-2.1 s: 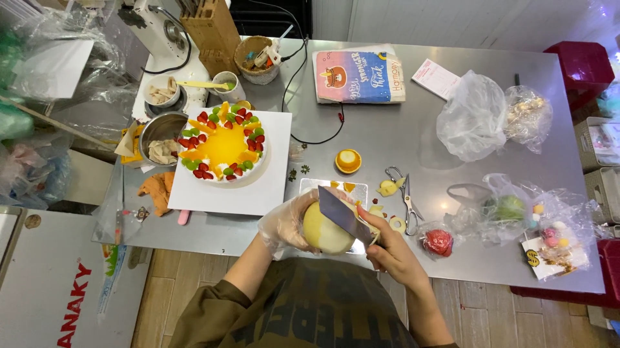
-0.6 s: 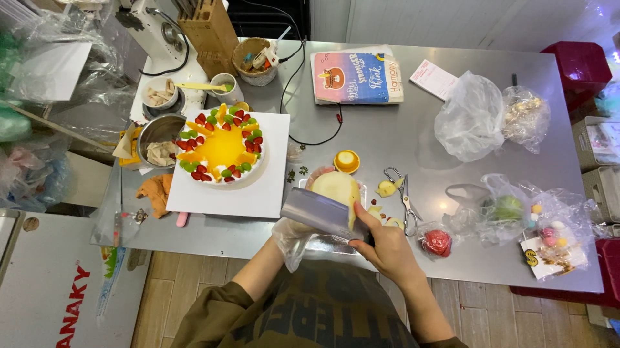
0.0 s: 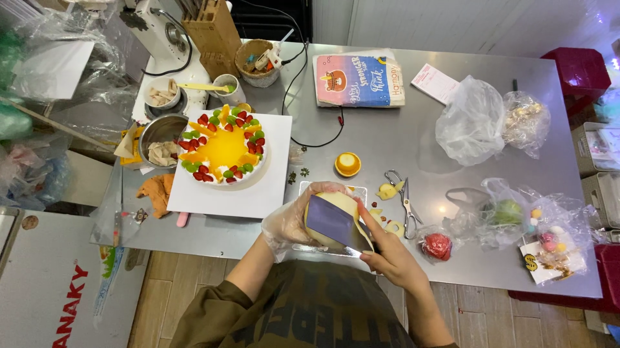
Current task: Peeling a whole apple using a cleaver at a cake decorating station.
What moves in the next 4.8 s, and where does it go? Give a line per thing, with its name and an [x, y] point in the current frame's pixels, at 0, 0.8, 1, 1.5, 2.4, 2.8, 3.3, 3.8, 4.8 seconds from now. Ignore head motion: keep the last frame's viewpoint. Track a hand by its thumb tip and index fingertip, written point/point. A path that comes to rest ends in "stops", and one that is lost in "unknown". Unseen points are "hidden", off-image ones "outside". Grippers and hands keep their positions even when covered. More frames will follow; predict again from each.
pale yellow apple: [331, 218] [332, 193] [328, 184] [343, 189] [341, 198] [338, 204] [337, 214] [336, 227] [349, 196]
black-handled cleaver: [338, 225] [396, 181] [407, 178] [331, 210] [324, 221] [324, 224] [332, 219] [345, 220] [339, 217]
left hand: [327, 255]/[338, 192] [322, 216]/[340, 174] [309, 189]/[328, 174] [332, 184]/[341, 171] [335, 208]/[340, 176] [335, 212]/[340, 183] [327, 249]/[340, 197] [324, 256]/[346, 204] [350, 206]/[348, 172]
right hand: [359, 253]/[361, 203] [392, 222]/[398, 187] [400, 219]/[416, 187] [353, 239]/[373, 190] [356, 245]/[360, 204] [356, 251]/[363, 203] [361, 250]/[363, 204] [367, 249]/[365, 210] [364, 243]/[385, 198]

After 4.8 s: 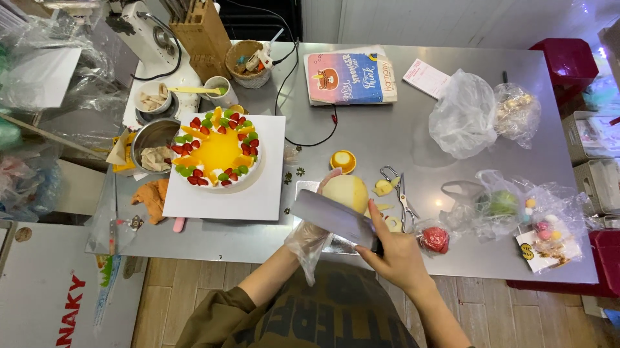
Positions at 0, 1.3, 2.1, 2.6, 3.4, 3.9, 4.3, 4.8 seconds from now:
pale yellow apple: [344, 196] [335, 212] [333, 232] [335, 217] [343, 190] [342, 199] [338, 215] [338, 239]
black-handled cleaver: [334, 217] [327, 230] [340, 232] [362, 197] [329, 203] [324, 224] [331, 233] [352, 226]
left hand: [345, 207]/[342, 173] [326, 252]/[337, 194] [320, 262]/[340, 207] [326, 252]/[342, 186] [332, 191]/[340, 182] [343, 219]/[341, 176] [329, 255]/[336, 190] [321, 274]/[346, 209]
right hand: [360, 243]/[379, 198] [358, 260]/[362, 209] [366, 262]/[365, 212] [382, 240]/[377, 208] [355, 235]/[367, 188] [358, 250]/[369, 201] [361, 260]/[369, 207] [378, 256]/[368, 217]

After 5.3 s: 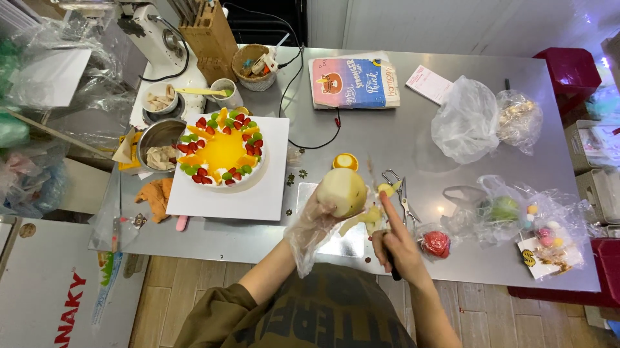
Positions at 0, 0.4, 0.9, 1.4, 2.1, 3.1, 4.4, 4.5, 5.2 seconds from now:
pale yellow apple: [342, 193] [343, 192] [336, 204] [337, 213] [334, 240] [342, 191] [341, 215] [341, 215] [343, 242]
black-handled cleaver: [379, 198] [327, 206] [323, 226] [330, 224] [340, 221] [323, 211] [328, 237] [330, 237] [348, 226]
left hand: [333, 203]/[344, 174] [336, 199]/[337, 174] [336, 217]/[339, 185] [323, 250]/[342, 195] [315, 255]/[334, 223] [326, 191]/[337, 169] [330, 236]/[344, 195] [326, 242]/[345, 197] [320, 265]/[354, 213]
right hand: [391, 229]/[379, 201] [350, 240]/[364, 198] [358, 255]/[358, 210] [361, 253]/[362, 210] [373, 252]/[360, 217] [350, 238]/[363, 189] [364, 257]/[365, 212] [364, 260]/[366, 208] [382, 251]/[374, 221]

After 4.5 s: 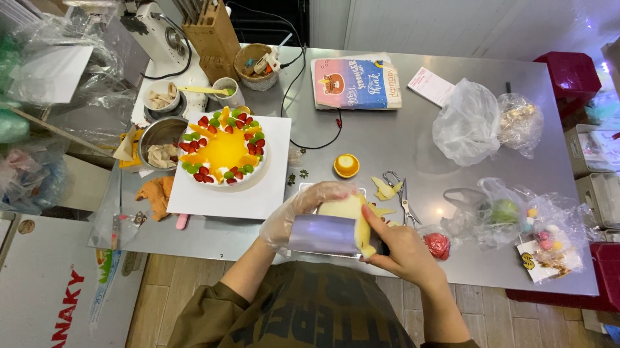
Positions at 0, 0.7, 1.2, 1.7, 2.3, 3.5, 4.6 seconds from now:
pale yellow apple: [341, 214] [343, 241] [334, 189] [345, 189] [348, 196] [346, 228] [347, 191]
black-handled cleaver: [329, 236] [348, 225] [392, 171] [326, 210] [336, 209] [360, 200] [332, 212]
left hand: [326, 241]/[346, 196] [320, 264]/[354, 212] [324, 198]/[336, 176] [329, 193]/[340, 174] [346, 227]/[340, 173] [335, 257]/[353, 206] [338, 207]/[337, 167]
right hand: [363, 259]/[366, 207] [381, 250]/[374, 220] [402, 217]/[410, 183] [349, 241]/[364, 195] [363, 242]/[370, 197] [387, 246]/[379, 214] [357, 237]/[368, 196]

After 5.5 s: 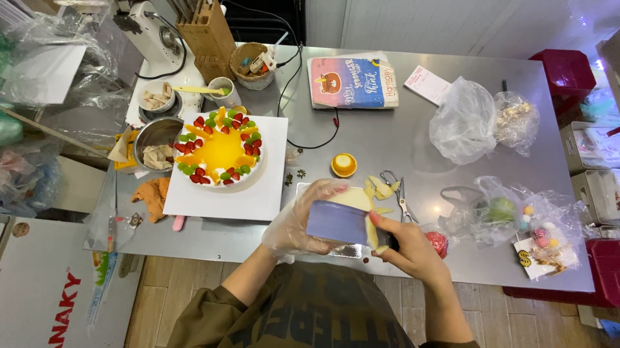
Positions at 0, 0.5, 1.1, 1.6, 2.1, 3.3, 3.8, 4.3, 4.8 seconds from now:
pale yellow apple: [347, 208] [343, 238] [342, 207] [351, 195] [349, 197] [340, 234] [342, 198] [343, 199] [346, 195]
black-handled cleaver: [344, 224] [357, 242] [396, 179] [337, 212] [337, 212] [357, 217] [396, 187] [326, 235] [329, 213]
left hand: [336, 248]/[344, 189] [326, 269]/[349, 209] [334, 242]/[349, 182] [337, 209]/[344, 173] [339, 214]/[344, 174] [319, 260]/[343, 204] [330, 225]/[347, 170] [338, 198]/[347, 169] [342, 215]/[347, 172]
right hand: [375, 253]/[372, 212] [385, 268]/[375, 217] [415, 213]/[377, 199] [363, 241]/[379, 189] [362, 243]/[373, 195] [386, 254]/[372, 209] [411, 219]/[386, 193] [355, 258]/[369, 201] [353, 244]/[368, 203]

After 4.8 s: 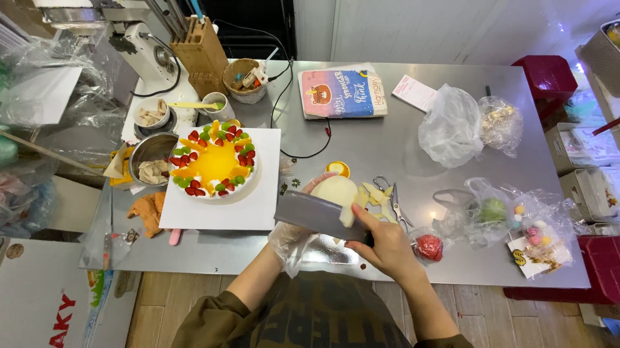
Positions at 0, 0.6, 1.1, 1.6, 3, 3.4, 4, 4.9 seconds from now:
pale yellow apple: [335, 196] [323, 227] [298, 237] [293, 232] [317, 221] [316, 217] [314, 225] [316, 223]
black-handled cleaver: [321, 216] [332, 191] [372, 215] [329, 235] [323, 226] [343, 194] [332, 225] [319, 221]
left hand: [332, 216]/[336, 174] [311, 251]/[329, 199] [291, 241]/[299, 227] [287, 234]/[293, 229] [309, 222]/[297, 210] [287, 218]/[304, 200] [316, 236]/[305, 216] [314, 225]/[305, 215]
right hand: [345, 245]/[357, 203] [355, 231]/[353, 205] [376, 230]/[375, 218] [349, 253]/[343, 263] [332, 246]/[337, 241] [330, 224]/[341, 208] [337, 240]/[341, 238] [331, 246]/[336, 243]

